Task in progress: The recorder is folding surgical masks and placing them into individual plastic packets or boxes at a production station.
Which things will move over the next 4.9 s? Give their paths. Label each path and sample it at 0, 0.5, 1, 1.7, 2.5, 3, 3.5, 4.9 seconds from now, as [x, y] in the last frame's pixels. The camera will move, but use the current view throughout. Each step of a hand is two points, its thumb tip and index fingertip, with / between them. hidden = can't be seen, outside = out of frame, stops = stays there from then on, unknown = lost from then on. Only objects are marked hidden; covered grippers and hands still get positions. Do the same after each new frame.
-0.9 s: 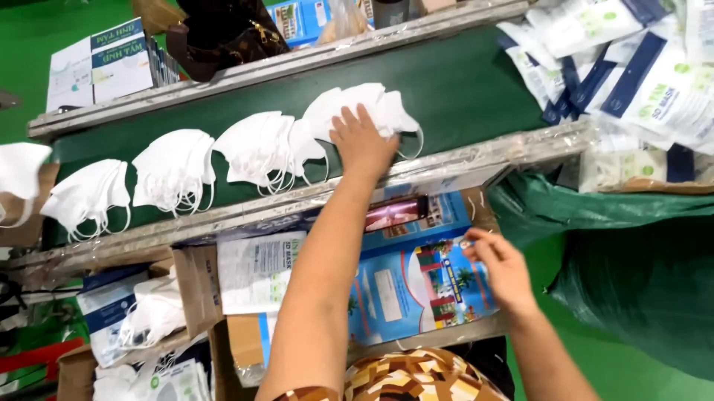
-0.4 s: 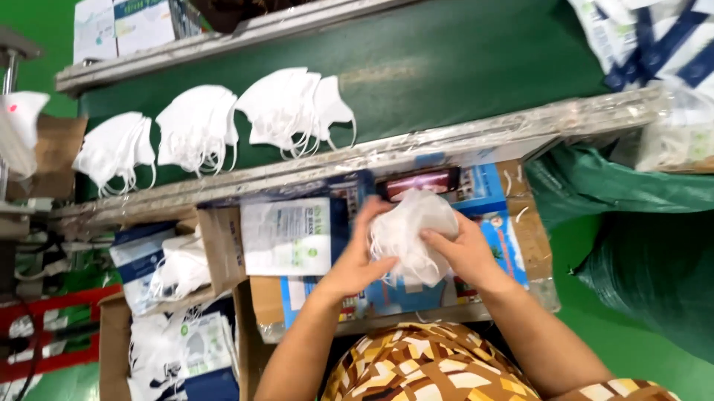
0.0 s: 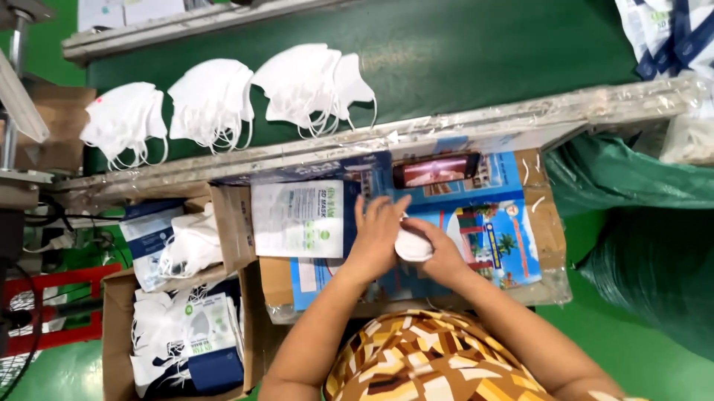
stack of white masks: [413, 245] [570, 265] [428, 236] [395, 243] [408, 249] hidden hidden hidden
stack of white masks: [311, 86] [311, 86] [311, 86] [311, 86] [311, 86] [311, 86] [311, 86] [415, 248]
white and navy plastic mask packet: [303, 219] [310, 215] [305, 218] [354, 232] [392, 276] [394, 273] [407, 258] hidden
left hand: [397, 238]/[405, 198] [355, 226]/[349, 207] [351, 218]/[346, 214] [399, 251]/[399, 236] [387, 232]/[382, 223] [397, 243]/[395, 235] [388, 226]/[386, 219] [400, 244]/[409, 215]
right hand: [403, 258]/[407, 221] [464, 231]/[455, 219] [445, 249]/[432, 229] [403, 243]/[399, 235] [412, 272]/[401, 265] [417, 269]/[412, 257] [452, 252]/[446, 244] [422, 269]/[421, 216]

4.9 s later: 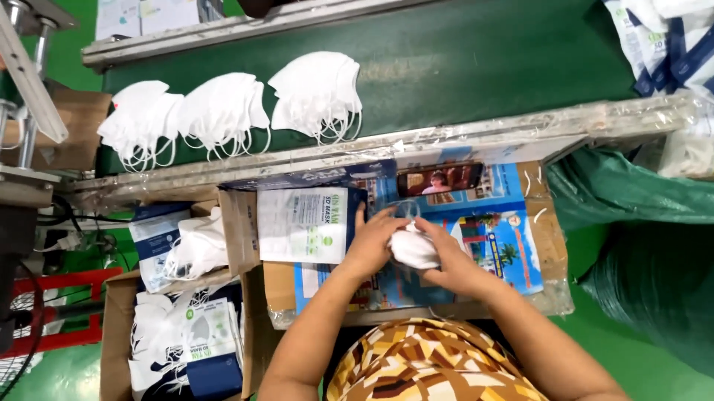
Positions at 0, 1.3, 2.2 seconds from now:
stack of white masks: [414, 247] [548, 270] [394, 251]
white and navy plastic mask packet: [309, 225] [309, 221] [369, 221]
left hand: [399, 247]/[406, 218] [355, 234]/[348, 214] [392, 259]/[390, 247]
right hand: [421, 271]/[419, 219] [469, 256]/[452, 241] [402, 251]/[397, 244]

